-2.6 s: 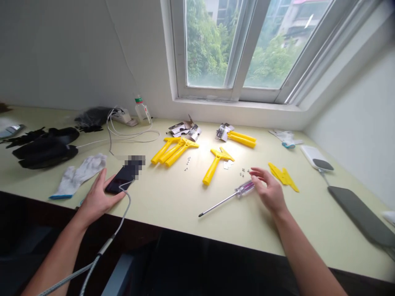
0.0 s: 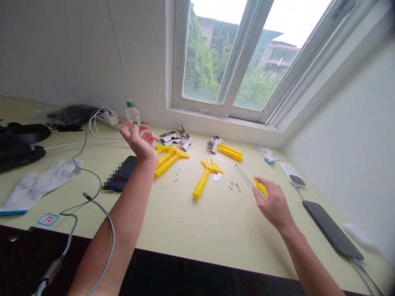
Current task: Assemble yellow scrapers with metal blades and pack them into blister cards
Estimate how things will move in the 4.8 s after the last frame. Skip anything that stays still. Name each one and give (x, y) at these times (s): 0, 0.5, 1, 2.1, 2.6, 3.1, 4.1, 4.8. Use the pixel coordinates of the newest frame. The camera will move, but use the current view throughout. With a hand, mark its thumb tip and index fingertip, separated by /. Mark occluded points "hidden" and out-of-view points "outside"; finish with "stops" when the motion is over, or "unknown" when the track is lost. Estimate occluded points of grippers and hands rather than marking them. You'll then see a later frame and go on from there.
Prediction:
screwdriver with clear purple handle: (250, 183) (260, 193) stops
yellow scraper handle: (203, 179) (203, 179) (203, 179) (189, 178) (190, 179) (189, 177) (183, 172) (184, 171)
yellow scraper cover plate: (217, 166) (217, 166) (217, 166) (215, 166) (223, 170) (208, 187) (218, 187) (218, 187)
left hand: (144, 132)/(139, 125) (238, 136)/(240, 138) (210, 182)/(208, 168) (199, 176)/(196, 175) (199, 176)/(196, 175) (199, 177)/(195, 175) (192, 169)/(189, 168) (193, 170)/(190, 169)
right hand: (257, 192)/(258, 182) (231, 173)/(229, 168) (228, 175)/(226, 170) (217, 168)/(217, 162) (225, 175)/(225, 164) (217, 191)/(208, 180) (201, 222)/(190, 204) (219, 169)/(218, 166)

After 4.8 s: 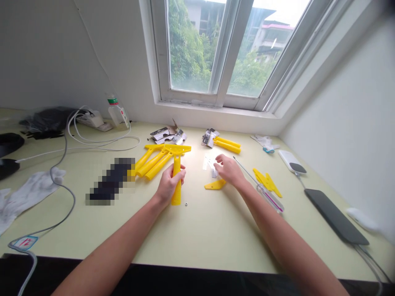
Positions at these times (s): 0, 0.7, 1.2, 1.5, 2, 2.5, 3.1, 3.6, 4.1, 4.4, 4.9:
yellow scraper handle: (177, 173) (182, 177) (192, 187) (196, 192) (196, 196) (196, 199) (185, 187) (183, 187) (184, 190) stops
metal scraper blade: (214, 170) (210, 165) (224, 157) (212, 163) (215, 166) (214, 168) (219, 210) (224, 210) stops
white glove with blue cuff: (265, 143) (265, 143) (265, 143) (265, 143) (265, 143) (265, 143) (265, 143) (264, 142) (275, 137) (287, 147) outside
left hand: (187, 171)/(183, 169) (191, 174)/(189, 173) (203, 188)/(201, 186) (205, 195)/(203, 194) (208, 199)/(204, 198) (209, 198)/(204, 200) (194, 183)/(191, 188) (188, 183)/(184, 189) (187, 181)/(185, 184) (191, 173)/(190, 169) outside
right hand: (216, 164)/(215, 161) (214, 169)/(213, 157) (227, 161)/(232, 143) (217, 168)/(222, 149) (220, 171)/(221, 153) (218, 174)/(219, 156) (228, 213)/(223, 188) (268, 147)/(271, 146) (289, 127)/(290, 128) (313, 121)/(305, 111) outside/(308, 248)

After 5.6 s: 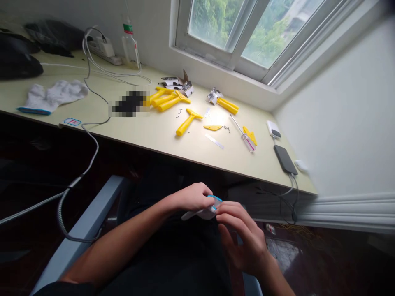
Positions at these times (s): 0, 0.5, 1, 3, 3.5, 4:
white glove with blue cuff: (206, 210) (200, 212) (217, 185) (238, 103) (234, 106) (236, 99)
left hand: (212, 204)/(205, 208) (200, 194)/(198, 199) (224, 205)/(218, 209) (238, 132)/(236, 138) (225, 131)/(226, 134) (225, 131)/(226, 132)
right hand: (224, 225)/(217, 218) (210, 211)/(207, 220) (213, 198)/(207, 196) unknown

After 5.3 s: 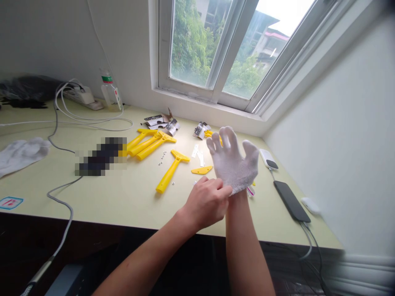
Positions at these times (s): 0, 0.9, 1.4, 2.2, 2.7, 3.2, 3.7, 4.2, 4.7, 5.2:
yellow scraper handle: (169, 173) (169, 173) (169, 173) (169, 173) (169, 173) (169, 173) (173, 168) (171, 168) (170, 167) (182, 156)
metal scraper blade: hidden hidden (202, 188) (202, 188) (202, 188) (201, 188) (200, 188) (201, 192) (201, 225) (218, 189)
white glove with blue cuff: (235, 163) (241, 168) (245, 175) (243, 182) (249, 182) hidden hidden hidden hidden hidden
left hand: (223, 197)/(224, 202) (218, 185)/(222, 173) (225, 208)/(232, 197) (218, 214)/(228, 214) (248, 214)/(256, 214) (231, 176)/(235, 177) (177, 171)/(169, 170) (172, 171)/(167, 171) (172, 171)/(167, 170) (182, 162)/(178, 160)
right hand: (245, 142)/(234, 136) (260, 149)/(249, 139) (251, 156)/(267, 135) (272, 163)/(257, 145) (265, 161)/(251, 148) unknown

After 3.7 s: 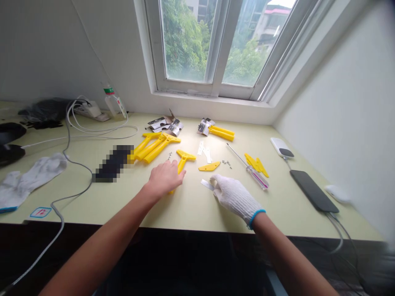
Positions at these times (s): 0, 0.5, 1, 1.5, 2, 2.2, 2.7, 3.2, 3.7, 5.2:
yellow scraper handle: (180, 168) (177, 168) (176, 167) (186, 155) (186, 156) (187, 159) (190, 163) stops
metal scraper blade: (209, 185) (210, 190) (214, 222) (226, 184) (220, 155) (223, 162) (224, 164) (216, 154) (207, 142) (207, 145)
left hand: (184, 170)/(176, 170) (179, 171)/(174, 172) (178, 170)/(174, 170) (187, 161)/(183, 160) (188, 161)/(185, 160) (188, 165)/(186, 163) (192, 169)/(190, 164) (193, 169)/(191, 164) (195, 170)/(191, 164) (195, 168)/(195, 163)
right hand: (211, 186)/(211, 179) (215, 190)/(211, 188) (225, 231)/(213, 218) (226, 183)/(221, 176) (216, 153)/(212, 151) (217, 156)/(213, 153) (223, 154)/(219, 154) (228, 146)/(228, 147) (215, 146)/(216, 150) (216, 151)/(213, 152)

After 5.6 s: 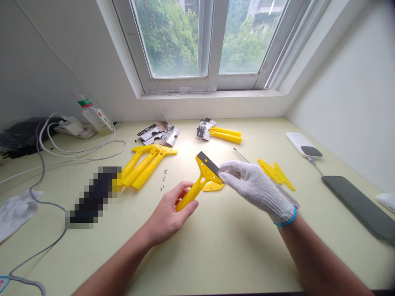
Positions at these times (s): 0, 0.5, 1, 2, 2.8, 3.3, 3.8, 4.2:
yellow scraper handle: (191, 195) (192, 201) (184, 219) (175, 228) (164, 214) (169, 224) (175, 234) (178, 237)
yellow scraper cover plate: (214, 187) hidden hidden hidden (211, 187) (221, 167) (215, 171) (212, 178)
metal scraper blade: (210, 164) (214, 171) (204, 179) (196, 182) (176, 170) (183, 178) (195, 189) (199, 189)
left hand: (198, 200)/(198, 189) (199, 208)/(199, 198) (204, 197)/(206, 192) (202, 186)/(199, 193) (179, 169)/(174, 177) (187, 176)/(185, 184) (197, 187)/(196, 195) (202, 188)/(199, 197)
right hand: (221, 174)/(217, 175) (225, 181)/(223, 189) (220, 190)/(220, 198) (209, 190)/(215, 200) (220, 189)/(213, 185) (226, 167)/(226, 168) (219, 174)/(214, 169) (214, 180)/(210, 174)

